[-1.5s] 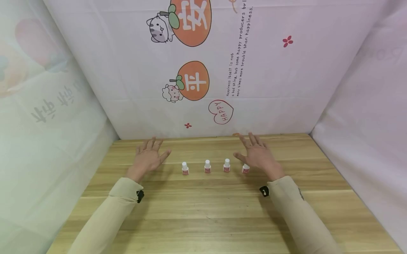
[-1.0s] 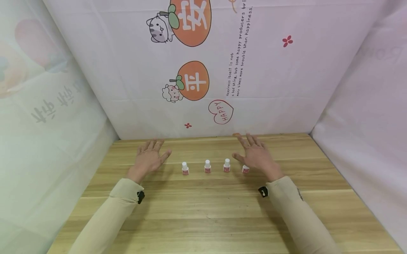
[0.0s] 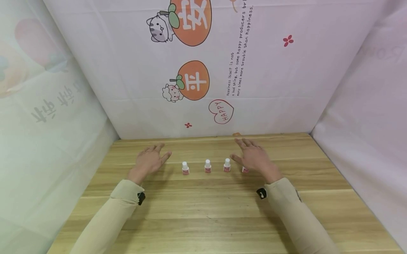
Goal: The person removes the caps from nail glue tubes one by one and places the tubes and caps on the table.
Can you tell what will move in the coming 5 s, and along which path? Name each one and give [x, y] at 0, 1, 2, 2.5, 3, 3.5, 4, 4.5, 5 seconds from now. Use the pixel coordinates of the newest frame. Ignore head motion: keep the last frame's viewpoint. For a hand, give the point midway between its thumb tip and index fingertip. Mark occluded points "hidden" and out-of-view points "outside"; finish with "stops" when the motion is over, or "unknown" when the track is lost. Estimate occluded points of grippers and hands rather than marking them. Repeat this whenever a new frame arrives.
left hand: [170, 148] [172, 151] [173, 154] [173, 156] [174, 158] [175, 160] [176, 162] [177, 164] [179, 166]
right hand: [237, 147] [234, 151] [232, 152] [229, 154] [227, 156] [225, 158] [223, 159] [222, 161] [220, 162]

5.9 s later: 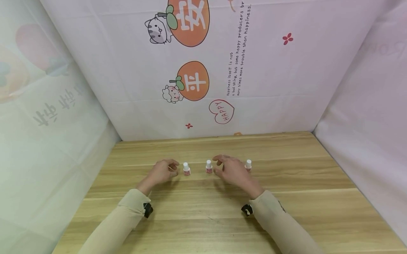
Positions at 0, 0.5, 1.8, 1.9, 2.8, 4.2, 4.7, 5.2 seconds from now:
right hand: [217, 165] [215, 166] [208, 171] [207, 171] [201, 171] [195, 169] [193, 168] [192, 167]

